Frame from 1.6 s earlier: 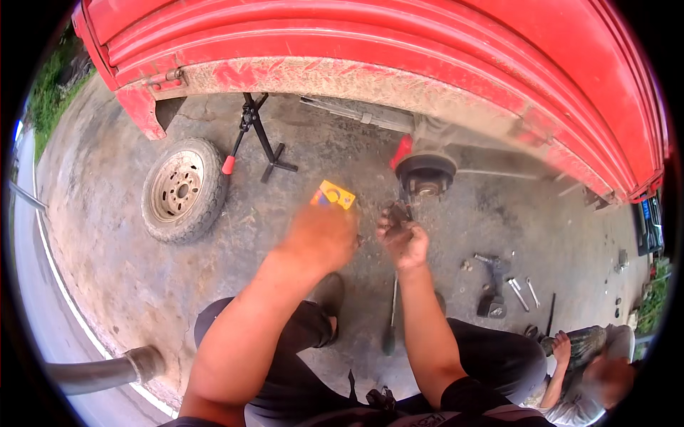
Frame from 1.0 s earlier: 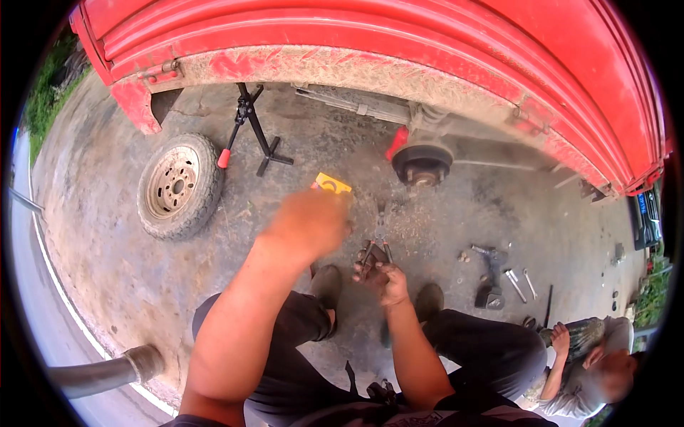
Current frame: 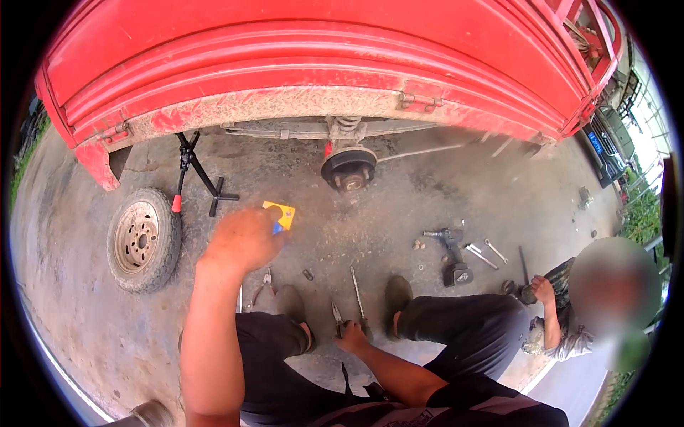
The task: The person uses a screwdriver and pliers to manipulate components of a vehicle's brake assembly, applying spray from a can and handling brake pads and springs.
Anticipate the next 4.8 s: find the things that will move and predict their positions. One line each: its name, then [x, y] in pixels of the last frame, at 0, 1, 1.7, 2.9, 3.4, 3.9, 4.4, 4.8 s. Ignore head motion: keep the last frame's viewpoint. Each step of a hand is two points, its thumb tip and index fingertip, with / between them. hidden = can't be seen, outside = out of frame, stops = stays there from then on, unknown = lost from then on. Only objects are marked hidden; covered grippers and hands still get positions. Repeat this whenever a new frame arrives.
long green-handled screwdriver: [359, 301] [359, 301] [359, 301] [334, 277] [253, 204] [269, 174] [266, 166] [264, 164]
left hand: [284, 235]/[272, 223] [296, 197]/[293, 195] [291, 224]/[278, 225] [322, 289]/[314, 288] [272, 207]/[263, 208] [266, 189]/[261, 190] [266, 183]/[262, 182] [266, 180]/[262, 179]
right hand: [334, 335]/[348, 321] [418, 201]/[423, 197] [370, 172]/[374, 167] [371, 172]/[375, 163] [377, 173]/[381, 168] stops

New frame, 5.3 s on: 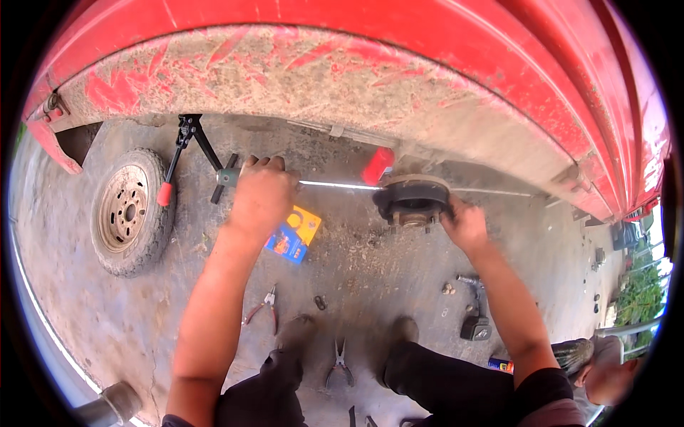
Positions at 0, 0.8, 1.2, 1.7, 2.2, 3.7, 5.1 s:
long green-handled screwdriver: [301, 183] [303, 190] [306, 191] [305, 196] [302, 194] [280, 353] [226, 294]
aerosol spray can: [500, 365] [500, 365] [500, 365] [500, 365] hidden [503, 362] [409, 270]
left hand: [294, 187]/[288, 184] [296, 196]/[289, 194] [296, 196]/[290, 192] [295, 201]/[294, 195] [293, 202]/[290, 197] [274, 347]/[250, 338] [219, 309]/[207, 302]
right hand: [442, 212]/[451, 206] [443, 211]/[450, 201] [445, 212]/[452, 203] [442, 211]/[449, 202] [439, 212]/[447, 204] [504, 354]/[508, 364] [404, 274]/[390, 240]

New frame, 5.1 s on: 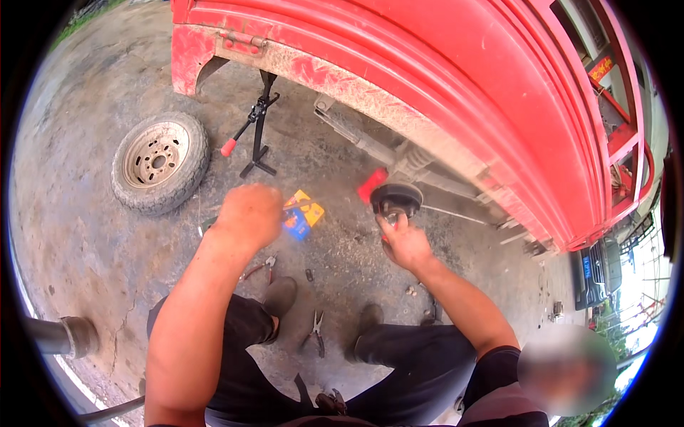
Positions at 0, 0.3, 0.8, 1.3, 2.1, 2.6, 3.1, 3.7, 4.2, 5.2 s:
long green-handled screwdriver: [281, 211] [284, 213] [283, 214] [285, 216] [290, 228] [284, 254] [301, 226] [319, 192] [329, 194] [339, 189]
aerosol spray can: [393, 226] [394, 228] [392, 243] [399, 235] [456, 306] [433, 369] [438, 371] [437, 365] stops
left hand: [276, 217]/[266, 213] [275, 219]/[265, 216] [272, 221]/[263, 217] [273, 223]/[262, 218] [275, 235]/[266, 226] [274, 262]/[264, 254] [303, 234]/[291, 226] [316, 196]/[310, 194] [321, 197]/[317, 195] [326, 192]/[325, 189]
right hand: [386, 243]/[381, 217] [385, 241]/[381, 212] [380, 253]/[366, 233] [388, 241]/[374, 223] [447, 315]/[465, 290] [432, 369]/[449, 367] [439, 371]/[453, 369] [435, 232]/[441, 230] [417, 218]/[422, 216] [419, 219]/[425, 216]

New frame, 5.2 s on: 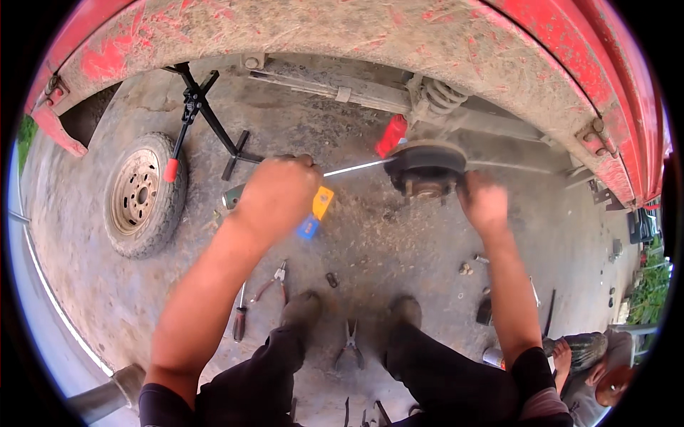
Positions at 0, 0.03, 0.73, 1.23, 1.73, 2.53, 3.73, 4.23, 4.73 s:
long green-handled screwdriver: [325, 175] [319, 176] [313, 177] [332, 182] [333, 183] [331, 186] [256, 228] [220, 223] [248, 239]
dark curved brake shoe: [427, 160] [425, 160] [416, 155] [425, 160] [421, 154] [414, 157] [333, 319] [243, 78] hidden
left hand: [306, 187]/[304, 182] [302, 187]/[300, 182] [297, 187]/[298, 182] [314, 195]/[310, 194] [315, 199]/[313, 198] [304, 204]/[303, 203] [247, 240]/[249, 235] [217, 238]/[218, 233] [244, 247]/[244, 246]
right hand: [462, 186]/[470, 181] [461, 184]/[469, 179] [455, 178]/[467, 170] [466, 188]/[473, 176] [468, 175]/[478, 156] [468, 171]/[474, 147] [375, 317]/[376, 306] [295, 176]/[298, 167] [339, 283]/[338, 279]

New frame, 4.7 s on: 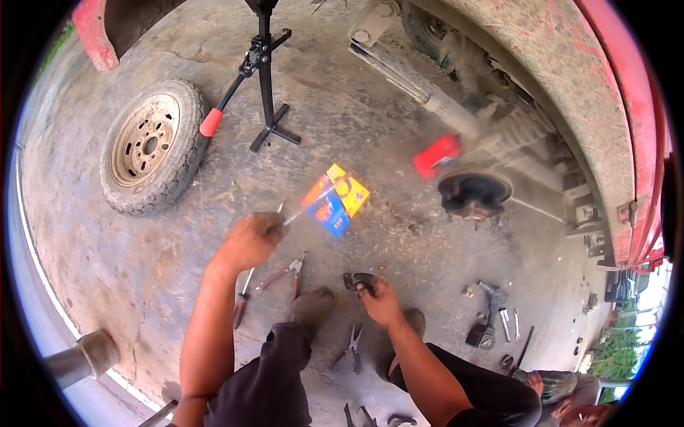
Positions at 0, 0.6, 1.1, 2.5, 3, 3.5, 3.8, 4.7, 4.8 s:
long green-handled screwdriver: [289, 221] [349, 212] [376, 202] [380, 184] [398, 174] [410, 172] [385, 184] [381, 200] [382, 205]
dark curved brake shoe: [452, 197] [452, 197] [452, 197] [445, 201] [443, 203] [434, 203] [442, 206] stops
left hand: [283, 229]/[280, 228] [341, 219]/[337, 218] [359, 210]/[361, 204] [373, 188]/[373, 182] [378, 175]/[382, 172] [385, 174]/[386, 172] [369, 184]/[371, 182] [368, 204]/[367, 201] [368, 210]/[367, 206]
right hand: [360, 285]/[358, 279] [466, 255]/[462, 255] [483, 223]/[478, 224] [465, 224]/[461, 223] [456, 224]/[452, 224] [441, 221]/[440, 217] [457, 221]/[455, 218] [457, 221]/[455, 221] [460, 224]/[459, 223]

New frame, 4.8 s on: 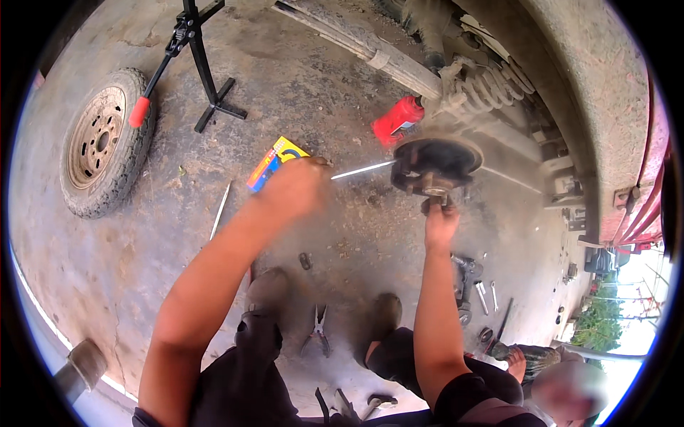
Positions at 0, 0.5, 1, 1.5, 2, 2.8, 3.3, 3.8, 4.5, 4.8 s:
long green-handled screwdriver: [332, 178] [337, 188] [341, 172] [349, 164] [357, 170] [254, 227] [447, 378] [429, 342] [402, 336] [401, 339]
dark curved brake shoe: [403, 177] [404, 181] [390, 180] [376, 175] [372, 178] [370, 241] [534, 326] [591, 339] [524, 352] [521, 352]
left hand: [316, 184]/[316, 180] [320, 192]/[324, 185] [319, 184]/[329, 174] [324, 174]/[332, 167] [326, 184]/[331, 176] [248, 237]/[244, 232] outside/[307, 425] [393, 374]/[372, 369] [373, 367]/[355, 361] [365, 375]/[358, 360]
right hand: [427, 195]/[426, 195] [428, 197]/[426, 195] [406, 196]/[404, 196] [386, 194]/[384, 194] [381, 198]/[380, 196] [395, 258]/[389, 265] [521, 346]/[511, 350] [556, 362]/[552, 361] [498, 354]/[496, 359] [495, 354]/[494, 358]

